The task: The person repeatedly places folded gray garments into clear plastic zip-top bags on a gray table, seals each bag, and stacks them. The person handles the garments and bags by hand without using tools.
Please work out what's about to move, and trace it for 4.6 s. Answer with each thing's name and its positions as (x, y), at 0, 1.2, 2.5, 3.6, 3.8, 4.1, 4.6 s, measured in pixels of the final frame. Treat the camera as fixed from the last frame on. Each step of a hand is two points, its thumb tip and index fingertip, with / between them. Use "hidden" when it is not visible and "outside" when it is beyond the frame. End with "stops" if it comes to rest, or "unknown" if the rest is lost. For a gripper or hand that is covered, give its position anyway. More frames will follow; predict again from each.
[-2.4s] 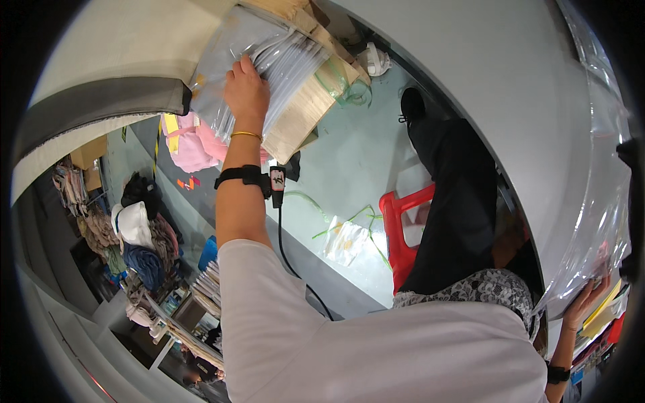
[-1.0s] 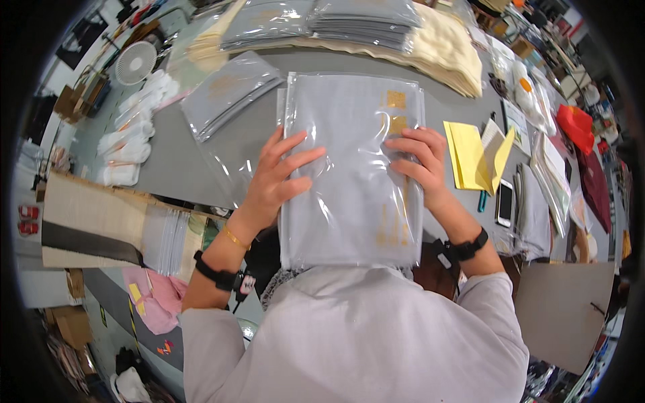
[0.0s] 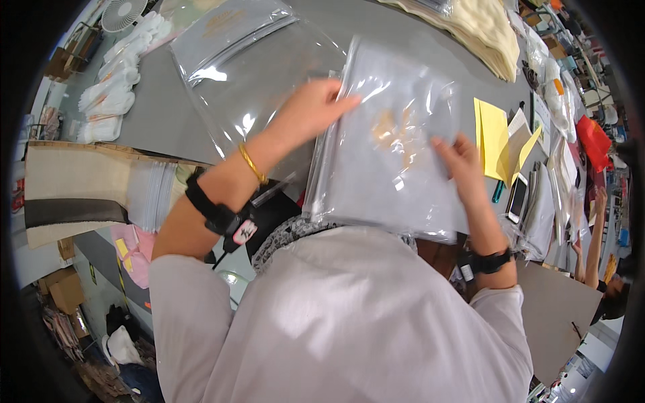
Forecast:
stack of packaged gray garments: (388, 141) (393, 159) (388, 160) (360, 142) (357, 133) (359, 128) (312, 123)
left hand: (363, 101)/(345, 105) (363, 149)/(353, 117) (283, 147)/(287, 127) (262, 149)/(259, 151) (282, 157)/(281, 150) (284, 151)/(283, 146) (254, 151)/(250, 149)
right hand: (435, 138)/(438, 141) (432, 162)/(438, 153) (432, 160)/(427, 148) (397, 142)/(383, 139) (402, 128)/(403, 123) (320, 190)/(304, 151) (335, 121)/(333, 99)

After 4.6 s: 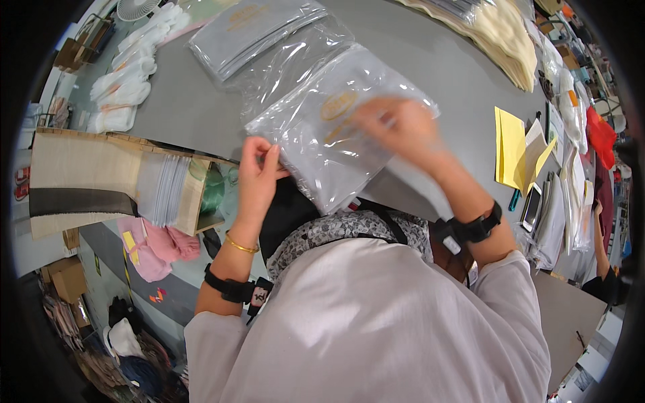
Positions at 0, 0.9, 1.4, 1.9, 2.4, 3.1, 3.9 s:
stack of packaged gray garments: (338, 123) (322, 166) (307, 148) (324, 160) (292, 104) (286, 85) (301, 83)
large clear plastic bag: (297, 76) (290, 105) (293, 104) (302, 108) (297, 98) (294, 88) (302, 94)
left hand: (277, 148)/(273, 146) (267, 226)/(271, 216) (276, 253)/(283, 240) (362, 230)/(357, 202) (351, 226)/(350, 206) (346, 212)/(343, 198) (300, 138)/(309, 105)
right hand: (363, 123)/(361, 100) (412, 151)/(413, 141) (355, 179)/(347, 160) (355, 187)/(343, 170) (325, 122)/(315, 111) (302, 145)/(269, 136) (375, 188)/(375, 184)

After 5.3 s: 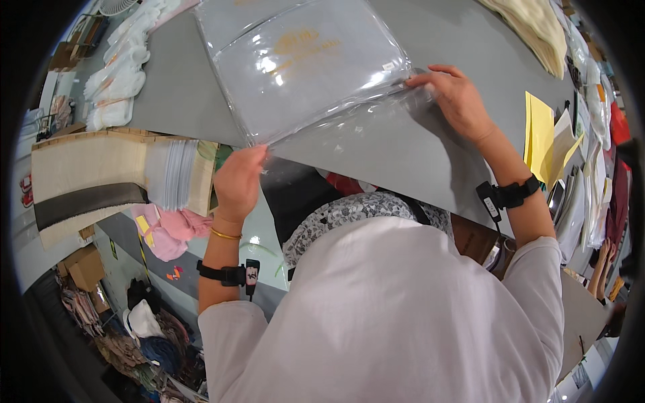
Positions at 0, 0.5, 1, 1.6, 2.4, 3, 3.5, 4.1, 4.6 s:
stack of packaged gray garments: (307, 65) (308, 72) (311, 97) hidden outside hidden hidden hidden hidden
large clear plastic bag: (297, 45) (300, 47) (295, 67) hidden outside hidden hidden hidden hidden
stack of packaged gray garments: (252, 12) (267, 1) outside hidden hidden hidden hidden hidden hidden
left hand: (259, 158)/(260, 149) (238, 124)/(229, 118) (222, 100)/(221, 91) unknown
right hand: (423, 88)/(414, 81) (411, 51)/(419, 48) (345, 27)/(347, 33) unknown

